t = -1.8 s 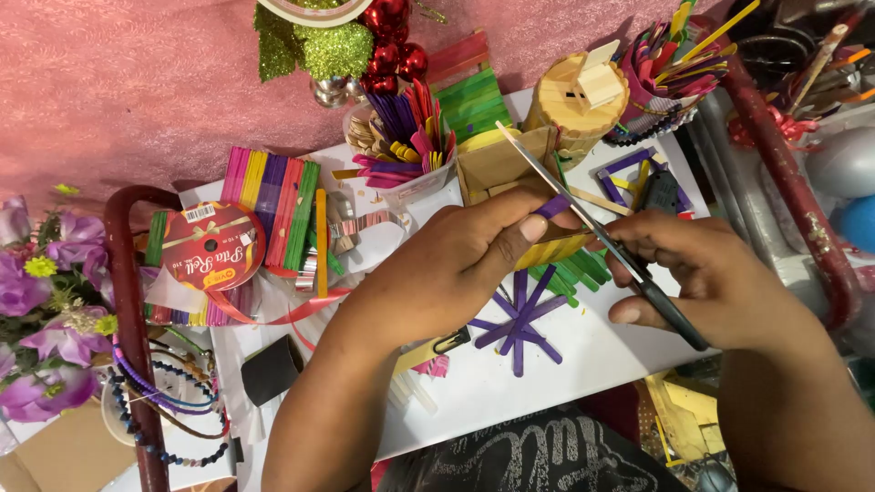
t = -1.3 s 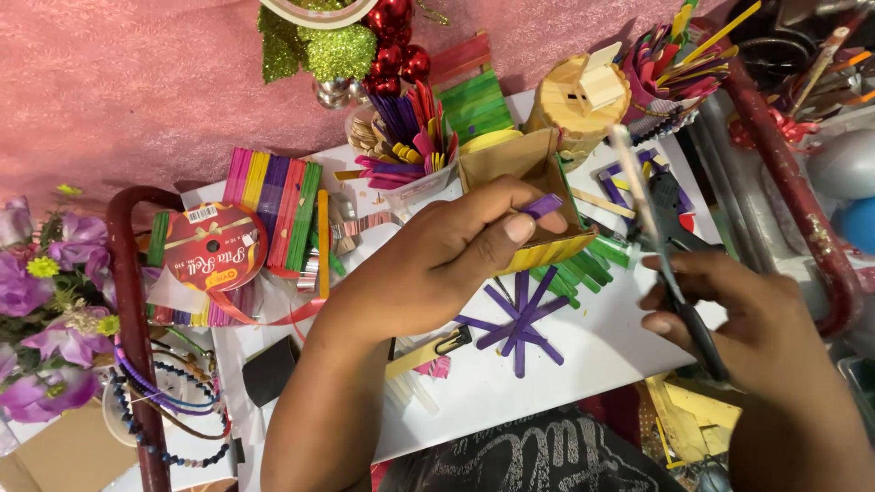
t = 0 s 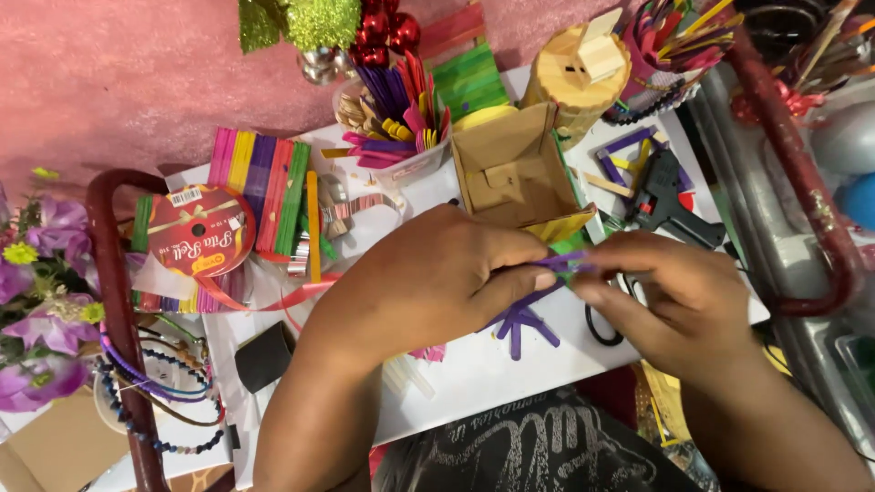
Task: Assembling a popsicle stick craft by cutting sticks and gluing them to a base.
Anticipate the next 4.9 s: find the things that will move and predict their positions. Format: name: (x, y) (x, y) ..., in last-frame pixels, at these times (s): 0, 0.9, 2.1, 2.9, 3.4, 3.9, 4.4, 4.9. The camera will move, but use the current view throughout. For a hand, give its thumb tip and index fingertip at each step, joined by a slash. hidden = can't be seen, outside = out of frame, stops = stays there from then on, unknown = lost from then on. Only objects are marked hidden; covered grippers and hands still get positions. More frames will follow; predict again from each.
purple popsicle stick: (561, 262) (576, 307) (567, 277) (579, 285) (560, 247) (535, 198) (548, 193) (558, 185)
purple popsicle stick: hidden (439, 217) (439, 217) (412, 198) (515, 221) (537, 156) (534, 189) (547, 170)
left hand: (549, 277)/(549, 283) (488, 292)/(472, 281) (417, 259)/(401, 245) (384, 232)/(373, 231) (463, 262)/(471, 247) (467, 187)/(484, 164) (494, 202)/(519, 188) (473, 194)/(515, 176)
right hand: (579, 293)/(585, 254) (606, 304)/(604, 304) (596, 279)/(597, 276) (613, 292)/(613, 283) (608, 268)/(606, 257) (612, 188)/(604, 153) (615, 169)/(598, 148) (632, 153)/(614, 144)

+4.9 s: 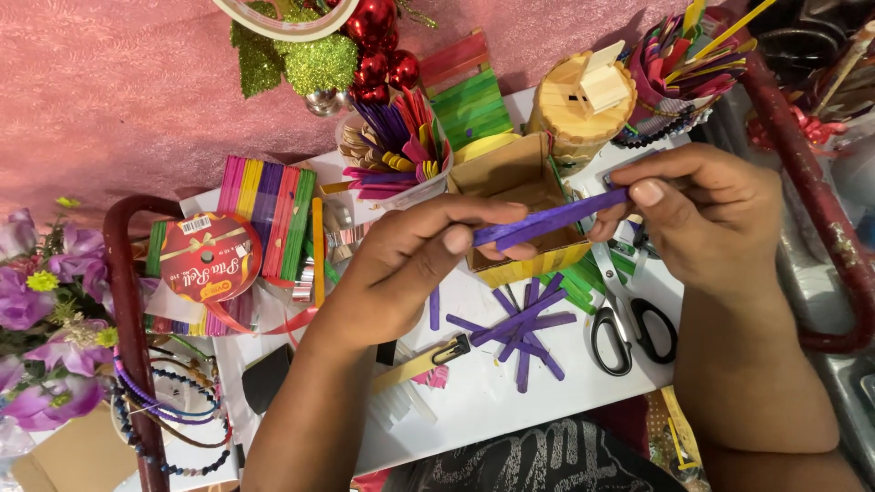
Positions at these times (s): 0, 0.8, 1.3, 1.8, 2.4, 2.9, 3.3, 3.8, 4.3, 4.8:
purple popsicle stick: (558, 223) (549, 219) (551, 250) (522, 268) (559, 280) (563, 279) (555, 281) (556, 285) (561, 348) (535, 330)
purple popsicle stick: (540, 219) (546, 220) (548, 251) (515, 270) (555, 282) (559, 281) (553, 277) (549, 281) (520, 326) hidden
purple popsicle stick: (435, 294) (435, 294) (435, 294) (435, 294) (435, 294) (435, 294) (435, 294) (435, 294) (435, 294) (438, 251)
left hand: (467, 237)/(512, 216) (500, 256)/(522, 213) (488, 282)/(518, 262) (519, 282)/(527, 256) (519, 293)/(519, 299) (529, 293)/(537, 312) (534, 307)/(529, 297) (536, 314)/(530, 297) (422, 286)/(406, 300) (427, 274)/(420, 272)
right hand: (636, 189)/(618, 176) (630, 197)/(620, 179) (622, 225)/(614, 207) (561, 271)/(559, 251) (571, 296)/(569, 263) (562, 290)/(571, 262) (575, 295)/(568, 239) (586, 298)/(584, 249) (609, 349)/(599, 334) (580, 314)/(566, 295)

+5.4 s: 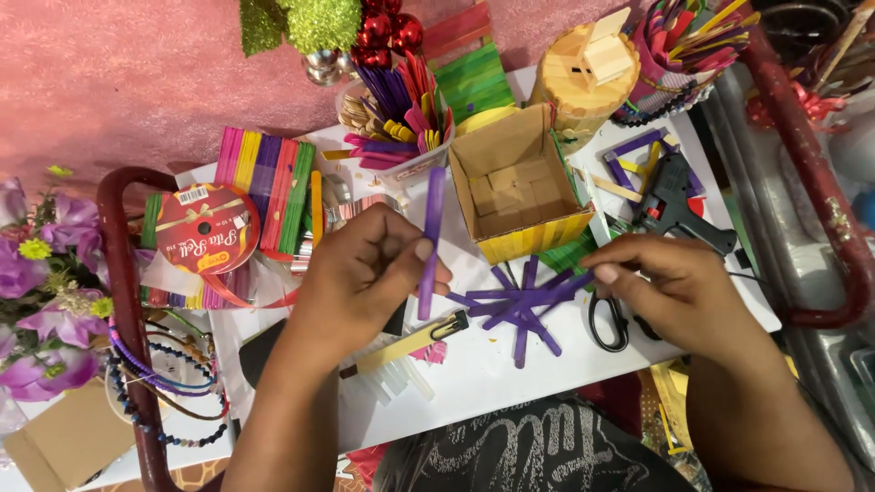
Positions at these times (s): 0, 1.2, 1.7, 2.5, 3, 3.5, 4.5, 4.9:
purple popsicle stick: (550, 298) (556, 240) (540, 192) (561, 248) (564, 240) (547, 196) (519, 233) (536, 220)
purple popsicle stick: (429, 243) (548, 231) (534, 193) (556, 252) (558, 244) (558, 195) (523, 231) (544, 216)
left hand: (429, 248)/(423, 260) (460, 249)/(520, 227) (481, 253)/(512, 177) (492, 301)/(517, 277) (488, 288)/(516, 264) (456, 194)/(474, 181) (511, 248)/(505, 229) (518, 247)/(528, 219)
right hand: (602, 275)/(589, 266) (636, 205)/(633, 189) (640, 162)/(627, 148) (640, 199)/(629, 182) (639, 194)/(633, 181) (610, 210)/(619, 180) (568, 246)/(571, 228) (610, 287)/(613, 250)

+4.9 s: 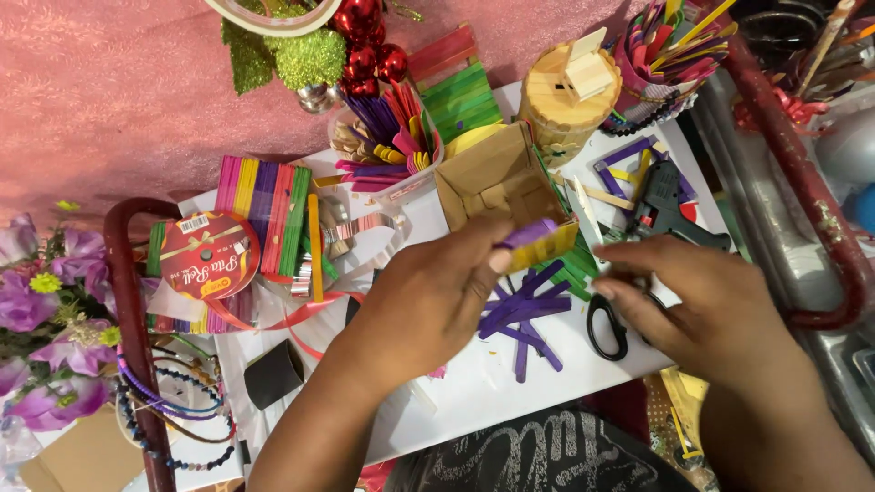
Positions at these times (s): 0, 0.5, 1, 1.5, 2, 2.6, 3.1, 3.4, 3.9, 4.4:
black-handled scissors: (603, 268) (615, 274) (705, 304) (613, 309) (606, 300) (600, 297) (602, 297) (640, 291) (659, 313) (611, 274)
purple popsicle stick: (521, 238) (486, 218) (490, 220) (529, 264) (531, 267) (532, 266) (534, 266) (535, 267) (427, 220) (430, 289)
purple popsicle stick: (528, 234) (491, 212) (494, 216) (536, 261) (538, 264) (538, 261) (540, 263) (540, 264) (428, 216) (410, 290)
left hand: (504, 265)/(514, 236) (485, 237)/(499, 245) (482, 240)/(507, 237) (521, 285)/(537, 269) (525, 286)/(545, 269) (519, 286)/(539, 275) (524, 285)/(540, 278) (523, 283)/(548, 252) (433, 237)/(446, 208) (416, 262)/(416, 247)
right hand: (602, 297)/(602, 260) (614, 327)/(622, 266) (700, 387)/(678, 299) (639, 414)/(608, 306) (627, 392)/(603, 297) (620, 386)/(598, 300) (612, 376)/(594, 299) (624, 366)/(618, 293) (649, 344)/(659, 313) (607, 329)/(602, 257)

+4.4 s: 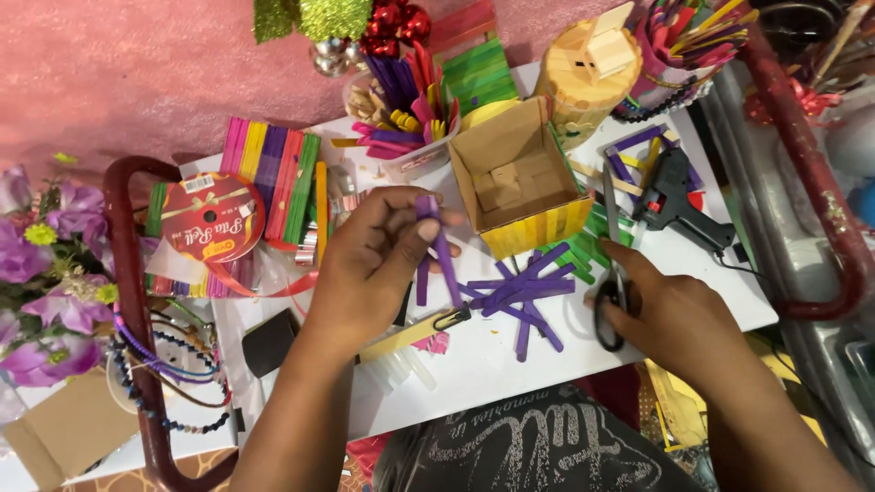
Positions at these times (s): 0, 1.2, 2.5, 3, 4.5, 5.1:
black-handled scissors: (614, 260) (593, 259) stops
cardboard box clad in colored sticks: (520, 178) (520, 178) (431, 199) (395, 200) (407, 209) (458, 226)
bunch of purple popsicle sticks: (521, 292) (521, 292) (534, 333) (520, 252) hidden (607, 196)
left hand: (430, 227)/(431, 213) (552, 273)/(546, 246) (385, 335)/(373, 304) (366, 332)/(349, 307) (400, 323)/(364, 318) (460, 299)/(435, 302)
right hand: (608, 313)/(607, 242) (587, 312)/(583, 309) (556, 300)/(556, 307) (492, 316)/(507, 281) (540, 258)/(542, 263) (611, 229)/(591, 194)

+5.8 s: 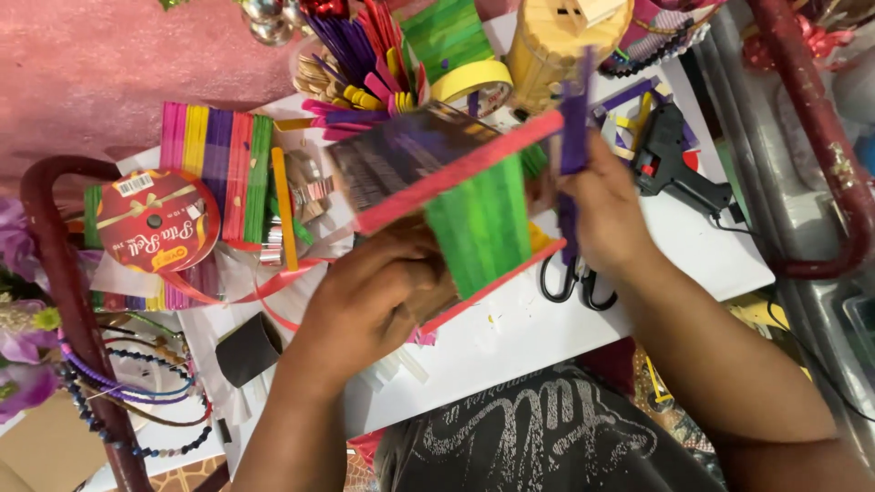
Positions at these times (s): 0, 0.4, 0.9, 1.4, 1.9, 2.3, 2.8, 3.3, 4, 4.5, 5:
cardboard box clad in colored sticks: (451, 212) (492, 214) (487, 225) (476, 243) stops
bunch of purple popsicle sticks: (574, 157) (670, 124) (635, 99) (501, 137) (561, 111) (553, 60) (536, 38) (489, 23) outside outside (450, 73)
left hand: (438, 288)/(427, 286) (455, 280)/(461, 265) (487, 289)/(486, 262) (455, 292)/(481, 255) (409, 315)/(423, 299) (561, 241)/outside (497, 67)/outside (434, 93)/(401, 33) (450, 95)/outside (549, 186)/outside (482, 51)/outside
right hand: (561, 182)/(556, 161) (645, 174)/(631, 118) (638, 159)/(608, 123) (547, 170)/(512, 122) (573, 144)/(538, 107) (545, 57)/outside (508, 105)/(499, 104) (470, 92)/(435, 70) outside outside (451, 145)/(466, 151)

